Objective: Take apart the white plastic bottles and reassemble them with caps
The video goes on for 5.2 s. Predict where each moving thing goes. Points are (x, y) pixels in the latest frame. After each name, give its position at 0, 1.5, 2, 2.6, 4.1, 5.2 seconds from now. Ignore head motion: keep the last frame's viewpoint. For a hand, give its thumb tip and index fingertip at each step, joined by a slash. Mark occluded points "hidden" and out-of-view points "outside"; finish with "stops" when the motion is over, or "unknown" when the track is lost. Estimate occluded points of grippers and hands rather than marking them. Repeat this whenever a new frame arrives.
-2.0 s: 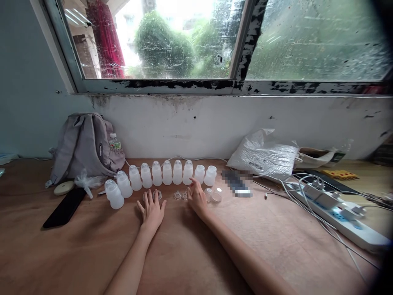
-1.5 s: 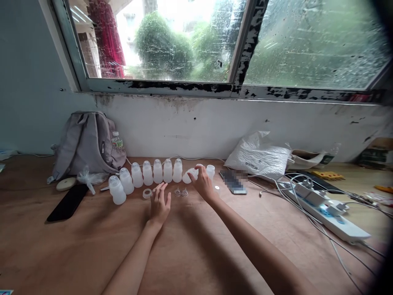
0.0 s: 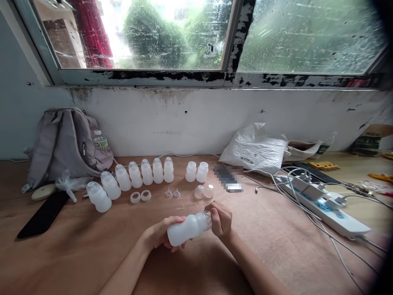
white plastic bottle: (183, 231) (178, 208) (188, 222) (189, 223) (176, 219) (172, 201)
clear dome cap: (207, 220) (197, 193) stops
white screw ring: (201, 221) (188, 200) (199, 212) (200, 214) (189, 208) (197, 196)
clear silicone nipple: hidden (193, 198) hidden hidden (194, 207) (201, 196)
left hand: (183, 216)/(190, 239) (180, 216)/(178, 203) (191, 229)/(188, 211) (196, 227)/(190, 231) (177, 210)/(180, 222) (169, 202)/(172, 199)
right hand: (212, 210)/(206, 217) (208, 194)/(205, 186) (200, 198)/(189, 198) (198, 198)/(195, 207) (197, 200)/(196, 202) (207, 194)/(205, 192)

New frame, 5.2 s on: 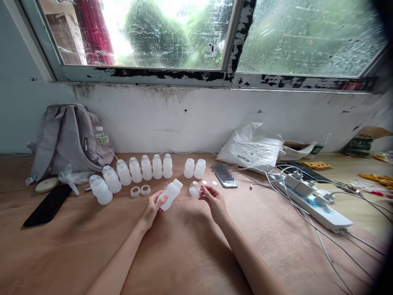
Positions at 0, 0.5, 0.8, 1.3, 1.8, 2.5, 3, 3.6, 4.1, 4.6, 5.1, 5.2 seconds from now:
white plastic bottle: (170, 194) (165, 191) (173, 196) (176, 198) (187, 174) (178, 168) stops
white screw ring: (194, 190) (187, 206) (187, 207) (187, 207) (186, 207) (187, 208) (168, 197) (165, 201) (166, 201) (165, 198) (156, 189) (156, 189)
clear silicone nipple: (198, 190) (188, 203) (187, 205) (187, 205) (186, 205) (188, 205) (168, 194) (168, 199) (169, 200) (170, 198) (182, 189) (182, 188)
left hand: (168, 195)/(171, 193) (165, 194)/(163, 186) (173, 202)/(172, 191) (176, 206)/(171, 189) (186, 219)/(185, 204) (193, 214)/(189, 202) (171, 201)/(170, 191) (167, 204)/(168, 196) (168, 203)/(166, 198) (165, 202)/(165, 193) (156, 193)/(157, 185) (156, 192)/(157, 185)
right hand: (204, 188)/(201, 187) (188, 201)/(187, 200) (189, 199)/(188, 193) (192, 198)/(190, 198) (196, 177)/(194, 175) (180, 163)/(180, 164) (178, 174)/(177, 173) (170, 199)/(169, 200) (172, 199)/(170, 201) (173, 201)/(172, 195) (185, 191)/(181, 184) (185, 192)/(180, 185)

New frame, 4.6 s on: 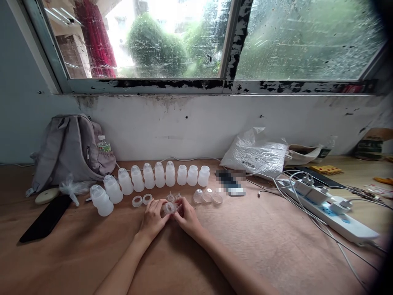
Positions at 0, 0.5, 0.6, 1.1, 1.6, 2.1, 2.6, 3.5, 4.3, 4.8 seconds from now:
white plastic bottle: (170, 176) (170, 176) (170, 176) (170, 176) (170, 176) (169, 177) (172, 180) (181, 222) (189, 229) (190, 228)
clear dome cap: (170, 165) (170, 165) (170, 165) (170, 165) (170, 165) (169, 164) (186, 177) (200, 217) (212, 222) (212, 218)
white screw ring: (168, 209) (158, 199) stops
white screw ring: (170, 169) (170, 169) (170, 169) (170, 169) (170, 169) (169, 169) (181, 178) (197, 218) (206, 224) (206, 220)
clear silicone nipple: (174, 208) (186, 198) stops
left hand: (169, 212)/(169, 203) (159, 203)/(160, 194) (159, 202)/(159, 194) (160, 206)/(161, 196) (159, 206)/(157, 196) (157, 206)/(157, 194) (157, 206)/(156, 195) (184, 221)/(180, 218) (187, 217)/(187, 229) (192, 235)/(187, 220)
right hand: (177, 212)/(175, 205) (189, 201)/(184, 193) (189, 201)/(184, 193) (188, 200)/(184, 192) (186, 198)/(183, 190) (171, 170)/(169, 158) (182, 182)/(186, 173) (203, 204)/(206, 219) (218, 213)/(213, 221) (217, 206)/(215, 217)

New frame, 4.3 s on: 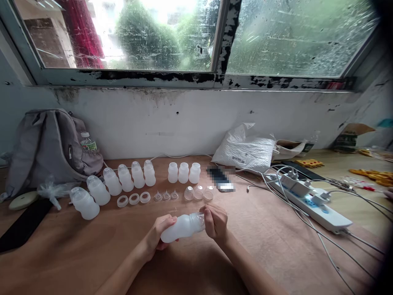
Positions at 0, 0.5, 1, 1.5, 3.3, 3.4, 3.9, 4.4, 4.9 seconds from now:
white plastic bottle: (178, 229) (179, 227) (176, 224) (165, 217) (164, 221) (164, 222) (168, 221) (158, 201) (153, 194)
clear dome cap: (200, 221) (200, 216) (197, 214) (210, 198) (212, 202) stops
white screw ring: (195, 223) (196, 219) (192, 217) (180, 209) (179, 204) (180, 206) (183, 210) (180, 214) (157, 219)
clear silicone nipple: hidden hidden hidden (185, 206) (184, 200) (185, 201) (189, 207) (183, 213) (157, 217)
left hand: (175, 217)/(176, 230) (180, 235)/(175, 220) (173, 230)/(175, 221) (164, 224)/(163, 210) (162, 218)/(175, 226) (160, 216)/(173, 224) (166, 220)/(171, 226) (153, 205)/(159, 202) (151, 206)/(148, 192)
right hand: (207, 211)/(202, 219) (206, 204)/(204, 216) (197, 201)/(202, 213) (204, 192)/(209, 198) (185, 210)/(188, 201) (187, 207)/(189, 201) (194, 201)/(194, 206) (187, 208)/(184, 209) (164, 198)/(162, 188)

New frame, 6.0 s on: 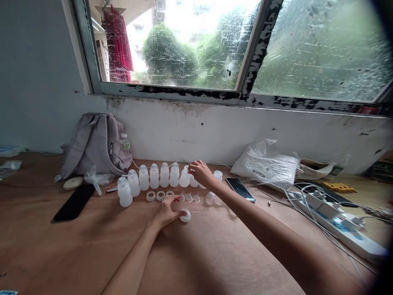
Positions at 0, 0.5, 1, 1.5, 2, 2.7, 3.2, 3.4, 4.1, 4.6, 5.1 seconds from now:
white screw ring: (185, 216) (182, 210) (172, 201) (177, 207) (177, 211) (149, 205) (148, 206) (148, 205) stops
clear silicone nipple: (185, 214) (182, 209) (174, 199) (180, 206) (179, 210) (184, 203) stops
left hand: (186, 212)/(183, 197) (184, 218)/(182, 207) (175, 206)/(176, 195) (179, 211)/(182, 202) (180, 215)/(179, 208) (152, 206)/(147, 202) (150, 206)/(145, 201) (151, 206)/(146, 197) (152, 203)/(147, 197) (153, 205)/(148, 197) (154, 200)/(150, 194)
right hand: (189, 170)/(188, 173) (188, 172)/(186, 173) (178, 194)/(178, 192) (183, 206)/(182, 206) (185, 211)/(181, 208) (185, 205)/(184, 203) (186, 206)/(184, 202) (186, 205)/(184, 202) (187, 206)/(184, 202) (188, 202)/(185, 198) (177, 171)/(177, 159)

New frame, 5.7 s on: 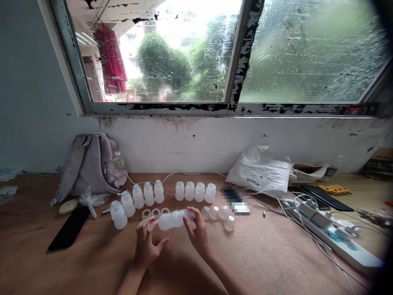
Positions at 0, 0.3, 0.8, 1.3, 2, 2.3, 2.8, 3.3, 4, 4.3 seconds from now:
white plastic bottle: (171, 220) (182, 246) (193, 255) (193, 257) (178, 245) (186, 248) (189, 250) (176, 251) (176, 248) (176, 248)
clear dome cap: (189, 216) (199, 242) (209, 244) (213, 241) (221, 225) stops
white screw ring with nipple: (183, 217) (194, 243) (203, 246) (205, 245) (182, 225) (194, 235) (201, 233) (188, 230) (191, 233) (190, 230)
left hand: (165, 236)/(159, 221) (184, 256)/(184, 239) (196, 267)/(192, 250) (199, 262)/(195, 265) (181, 241)/(185, 246) (194, 255)/(190, 246) (197, 252)/(196, 257) (176, 237)/(185, 249) (175, 236)/(186, 254) (173, 232)/(186, 249)
right hand: (187, 217)/(188, 210) (197, 233)/(198, 243) (210, 234)/(208, 245) (223, 230)/(217, 239) (219, 220)/(220, 216) (200, 230)/(198, 220) (197, 229)/(198, 231) (200, 225)/(198, 226) (198, 224)/(199, 229) (197, 222)/(196, 223)

